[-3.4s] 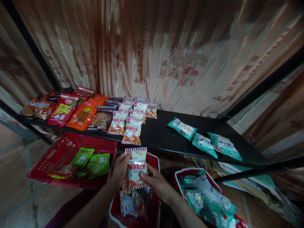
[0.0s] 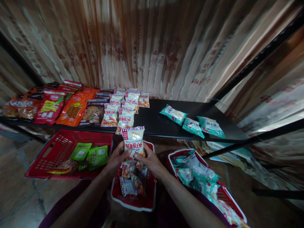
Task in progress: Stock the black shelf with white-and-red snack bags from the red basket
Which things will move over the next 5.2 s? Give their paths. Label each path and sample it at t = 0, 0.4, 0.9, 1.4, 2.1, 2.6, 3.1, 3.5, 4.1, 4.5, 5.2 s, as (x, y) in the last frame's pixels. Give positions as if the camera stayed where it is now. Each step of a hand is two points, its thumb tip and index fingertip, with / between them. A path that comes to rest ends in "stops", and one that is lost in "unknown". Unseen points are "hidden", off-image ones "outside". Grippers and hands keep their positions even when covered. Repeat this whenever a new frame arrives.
white-and-red snack bag: (133, 143) (132, 144) (132, 144) (132, 144) (141, 157) (146, 150) (146, 149) (148, 149) (136, 136) (133, 134) (132, 137)
left hand: (130, 151)/(131, 141) (130, 149)/(131, 140) (129, 145)/(131, 141) (129, 145)/(130, 141) (137, 154)/(139, 148) (139, 159)/(142, 152) (138, 159)/(142, 151) (139, 161)/(144, 152) (132, 149)/(134, 146) (132, 147)/(133, 143) (129, 145)/(131, 144)
right hand: (135, 155)/(135, 142) (134, 156)/(134, 142) (133, 156)/(133, 144) (135, 154)/(135, 142) (150, 139)/(149, 144) (156, 136)/(156, 141) (155, 136)/(156, 139) (157, 135)/(157, 138) (152, 137)/(148, 135) (136, 150)/(137, 151) (132, 154)/(134, 156)

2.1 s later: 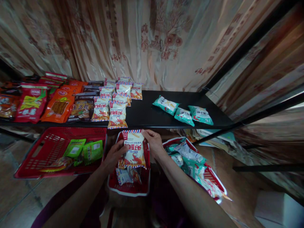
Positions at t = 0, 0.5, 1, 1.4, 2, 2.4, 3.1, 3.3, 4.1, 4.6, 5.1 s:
white-and-red snack bag: (133, 149) (138, 141) (138, 141) (140, 141) (128, 128) (125, 126) (123, 129) (123, 130) (118, 130) (120, 131) (119, 137)
left hand: (129, 146)/(131, 140) (131, 150)/(134, 144) (129, 151)/(134, 143) (131, 153)/(137, 144) (123, 142)/(126, 138) (123, 139)/(124, 136) (121, 138)/(123, 136) (120, 137)/(124, 137) (118, 136)/(121, 134) (120, 139)/(122, 134) (109, 135)/(113, 131)
right hand: (142, 130)/(141, 136) (147, 127)/(148, 133) (147, 127)/(148, 130) (149, 126)/(149, 130) (143, 128)/(140, 127) (128, 142)/(129, 143) (123, 146)/(126, 148) (124, 145)/(126, 147) (127, 142)/(128, 144) (133, 140)/(135, 142) (132, 146)/(137, 149)

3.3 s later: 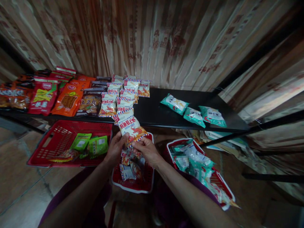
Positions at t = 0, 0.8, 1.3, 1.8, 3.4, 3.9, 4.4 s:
white-and-red snack bag: (131, 127) (126, 127) (128, 128) (127, 134) (131, 141) (127, 143) (125, 144)
left hand: (128, 134)/(131, 134) (126, 133)/(128, 131) (128, 136)/(129, 131) (118, 131)/(121, 128) (121, 136)/(127, 134) (118, 134)/(122, 133) (116, 139)/(114, 133)
right hand: (132, 142)/(134, 144) (135, 139)/(135, 141) (141, 138)/(142, 139) (140, 143)/(144, 147) (132, 165)/(128, 167) (125, 169)/(123, 168) (138, 145)/(139, 142)

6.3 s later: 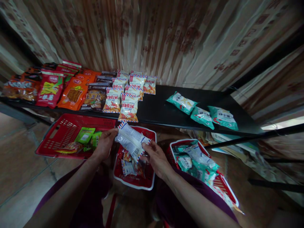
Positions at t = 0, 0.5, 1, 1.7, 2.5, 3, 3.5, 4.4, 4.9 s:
white-and-red snack bag: (131, 141) (130, 141) (130, 142) (128, 145) (129, 147) (130, 145) (128, 150) (137, 142) (135, 144)
left hand: (119, 131)/(120, 136) (117, 131)/(119, 136) (118, 130)/(118, 135) (120, 130)/(119, 135) (120, 130)/(118, 135) (120, 132)/(118, 137) (123, 137)/(121, 140) (123, 131)/(122, 138) (126, 134)/(127, 131)
right hand: (143, 144)/(144, 143) (137, 154)/(139, 151) (138, 155)/(139, 149) (140, 149)/(144, 151) (146, 146)/(146, 151) (148, 147)/(147, 135) (137, 162)/(130, 147) (144, 153)/(142, 136) (144, 147)/(139, 137)

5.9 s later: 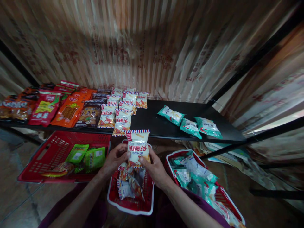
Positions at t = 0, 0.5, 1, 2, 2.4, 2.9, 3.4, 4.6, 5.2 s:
white-and-red snack bag: (138, 148) (151, 137) (152, 106) (144, 102) (145, 104) (144, 102) (145, 103) stops
left hand: (131, 153)/(131, 149) (143, 144)/(140, 135) (149, 116)/(147, 109) (146, 109)/(145, 106) (147, 113)/(145, 108) stops
right hand: (142, 158)/(140, 146) (153, 147)/(151, 139) (152, 110)/(152, 109) (149, 103)/(147, 107) (153, 99)/(148, 104) (153, 97)/(148, 102) (153, 97)/(148, 102) (151, 95)/(150, 99) (151, 96)/(149, 99)

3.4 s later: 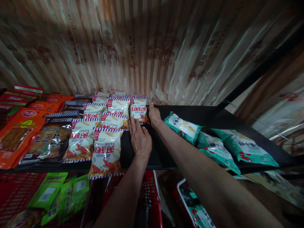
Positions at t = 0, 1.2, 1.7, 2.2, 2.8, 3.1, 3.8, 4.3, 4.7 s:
white-and-red snack bag: (106, 152) (106, 152) (106, 152) (106, 152) (106, 152) (106, 152) (109, 145) stops
left hand: (142, 128)/(138, 119) (143, 128)/(138, 119) (144, 127)/(139, 119) (144, 128)/(139, 120) (140, 162)/(149, 151) (108, 177)/(90, 160) (103, 169)/(106, 151) (100, 170)/(104, 150) (102, 168)/(102, 148)

